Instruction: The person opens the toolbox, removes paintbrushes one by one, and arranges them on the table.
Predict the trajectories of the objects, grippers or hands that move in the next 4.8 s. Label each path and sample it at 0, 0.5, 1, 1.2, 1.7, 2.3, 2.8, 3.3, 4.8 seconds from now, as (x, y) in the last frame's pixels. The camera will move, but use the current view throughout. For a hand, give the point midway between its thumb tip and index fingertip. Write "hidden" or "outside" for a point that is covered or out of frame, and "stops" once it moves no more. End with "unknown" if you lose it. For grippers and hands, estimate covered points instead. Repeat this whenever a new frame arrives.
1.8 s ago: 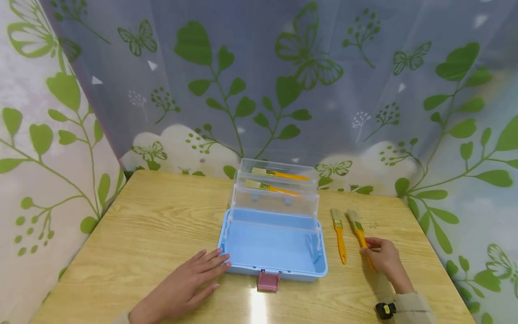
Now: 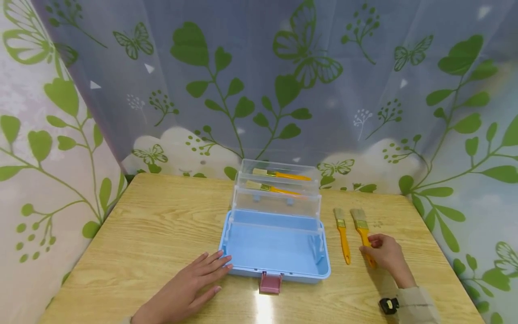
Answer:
narrow paintbrush with orange handle: (272, 189) (272, 189) (272, 189) (272, 189) (272, 189) (272, 188) (274, 187) (274, 186) (296, 187)
right hand: (360, 239) (358, 231) (300, 190) (286, 184) (276, 185) (277, 186) (278, 187) (277, 187) (300, 190)

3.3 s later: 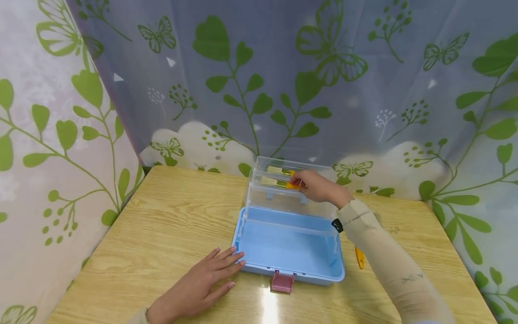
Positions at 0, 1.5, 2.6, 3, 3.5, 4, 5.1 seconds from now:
narrow paintbrush with orange handle: (289, 185) (313, 188) (362, 215) (371, 221) (376, 224) (382, 224) (399, 236)
right hand: (291, 186) (316, 190) (358, 214) (369, 219) (372, 223) (379, 225) (394, 237)

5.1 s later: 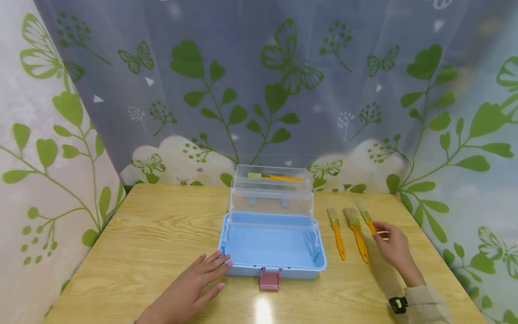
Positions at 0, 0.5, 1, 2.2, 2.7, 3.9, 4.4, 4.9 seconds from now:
narrow paintbrush with orange handle: (370, 223) (377, 229) (377, 233) (376, 235) (375, 234) hidden hidden hidden
right hand: (367, 226) (374, 231) (374, 233) (372, 235) (371, 233) (315, 176) (299, 169) (283, 172)

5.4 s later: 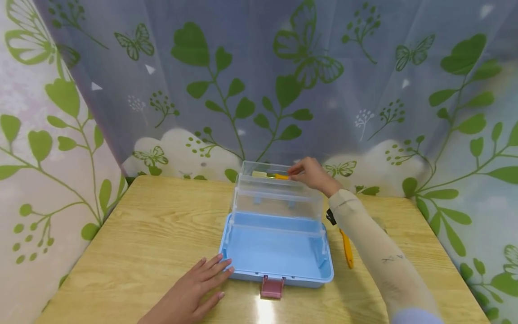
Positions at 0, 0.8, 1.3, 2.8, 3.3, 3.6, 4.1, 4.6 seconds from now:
narrow paintbrush with orange handle: (279, 176) (280, 173) (281, 169) (298, 168) (304, 174) (310, 176) (331, 186) (351, 206)
right hand: (287, 175) (286, 176) (287, 172) (301, 174) (307, 179) (312, 181) (329, 190) (348, 210)

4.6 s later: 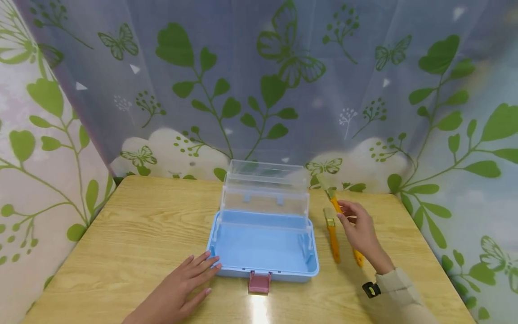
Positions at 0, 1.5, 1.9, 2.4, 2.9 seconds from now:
narrow paintbrush with orange handle: (335, 202) (384, 226) (390, 228) (388, 238) (389, 243)
right hand: (334, 206) (379, 230) (384, 231) (385, 239) (386, 244)

